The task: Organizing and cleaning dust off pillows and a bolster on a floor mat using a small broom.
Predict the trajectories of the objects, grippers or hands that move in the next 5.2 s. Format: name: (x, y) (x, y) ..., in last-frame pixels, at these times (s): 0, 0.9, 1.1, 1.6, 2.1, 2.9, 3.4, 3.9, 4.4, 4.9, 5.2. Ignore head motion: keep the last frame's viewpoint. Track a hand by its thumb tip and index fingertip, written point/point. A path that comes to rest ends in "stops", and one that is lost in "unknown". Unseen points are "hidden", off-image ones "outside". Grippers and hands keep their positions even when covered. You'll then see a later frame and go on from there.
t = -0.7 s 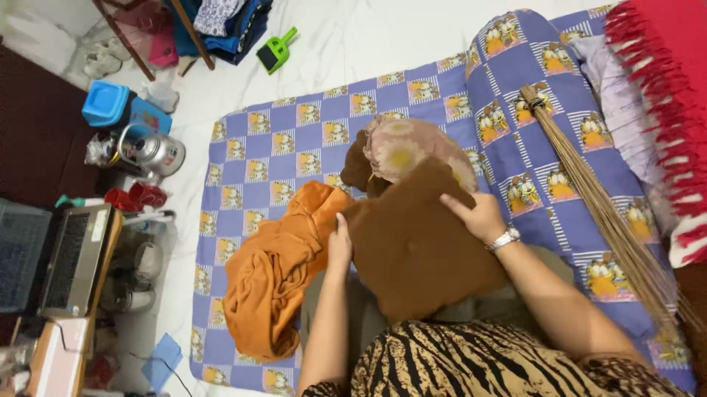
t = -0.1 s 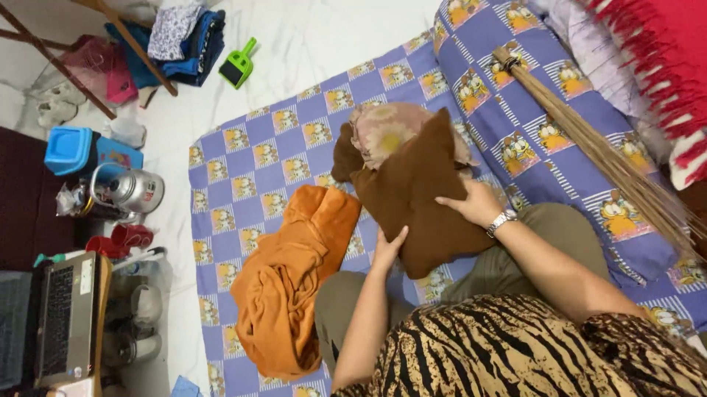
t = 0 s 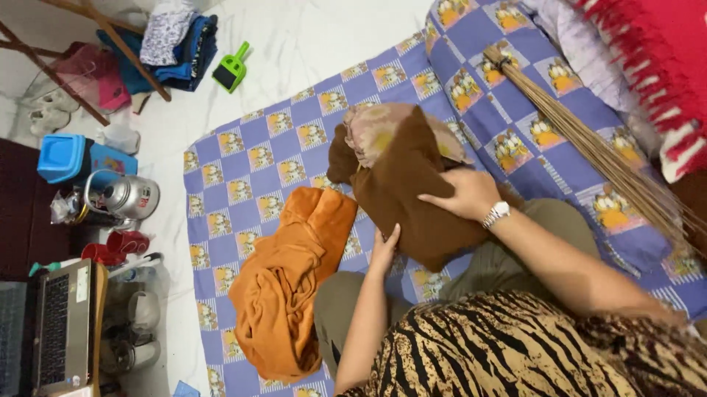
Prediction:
brown square cushion: (413, 193) (419, 197) (415, 195) (411, 199) (413, 181) (407, 182) (418, 177) (406, 178) (401, 184) (425, 214) (428, 222)
left hand: (400, 226)/(388, 215) (388, 224)/(370, 221) (388, 225)/(368, 220) (404, 232)/(361, 213) (398, 229)/(370, 211) (405, 231)/(379, 214) (406, 233)/(376, 211) (405, 232)/(378, 213) (401, 232)/(380, 216) (367, 228)/(375, 218) (377, 238)/(382, 226)
right hand: (424, 198)/(437, 178) (417, 207)/(412, 178) (419, 207)/(406, 179) (421, 211)/(401, 191) (402, 231)/(387, 198) (404, 156)/(395, 133) (465, 146)/(478, 122) (434, 186)/(455, 148) (436, 201)/(446, 164) (458, 207)/(450, 165) (457, 210)/(450, 186)

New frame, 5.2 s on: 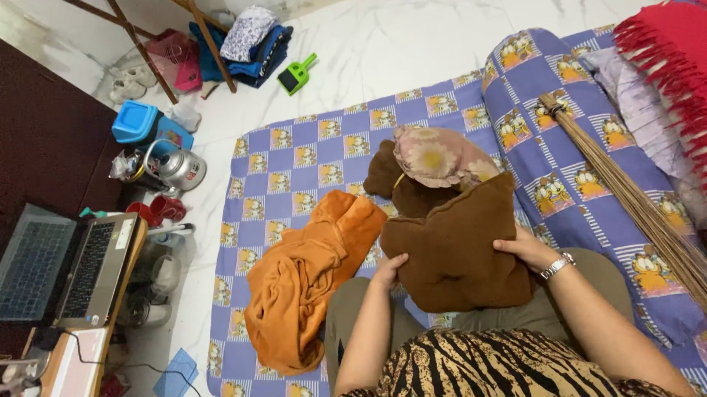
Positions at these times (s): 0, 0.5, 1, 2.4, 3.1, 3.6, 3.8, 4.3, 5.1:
brown square cushion: (458, 249) (443, 217) (436, 245) (449, 232) stops
small stick broom: (616, 182) (616, 182) (616, 182) (633, 181) (498, 145) (296, 226) (287, 235) (329, 219) (329, 219)
purple cartoon-print bolster: (577, 176) (577, 176) (577, 176) (577, 176) (577, 176) (582, 177) (584, 164) (472, 173) (437, 174)
left hand: (405, 252)/(411, 243) (324, 217)/(336, 194) (413, 248)/(386, 238) (403, 220)/(373, 201) (415, 238)/(407, 233) (303, 257)/(295, 269) (299, 272)/(285, 282) (354, 237)/(331, 213) (331, 239)/(319, 227)
right hand: (493, 242)/(490, 219) (565, 190)/(532, 164) (448, 271)/(440, 234) (615, 190)/(625, 176) (625, 176)/(669, 140) (647, 242)/(700, 252) (650, 212)/(666, 219) (456, 134)/(442, 148) (527, 124)/(534, 117)

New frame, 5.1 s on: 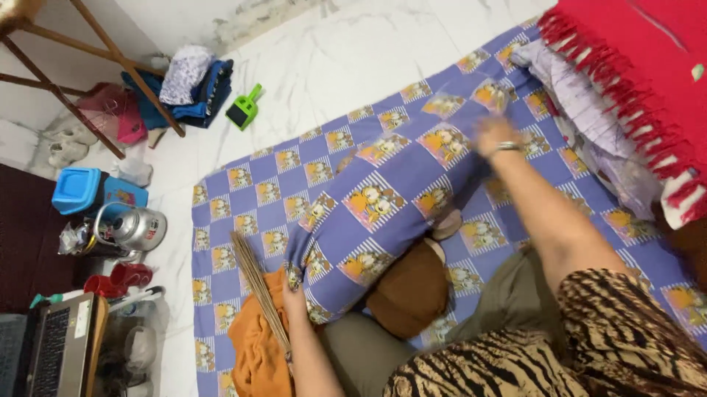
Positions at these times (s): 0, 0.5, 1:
purple cartoon-print bolster: (398, 187) (392, 178) (367, 281)
left hand: (304, 274)/(291, 264) (286, 280)/(275, 272) (211, 311)/(202, 305)
right hand: (468, 130)/(474, 122) (469, 135)/(469, 140) (412, 244)/(416, 245)

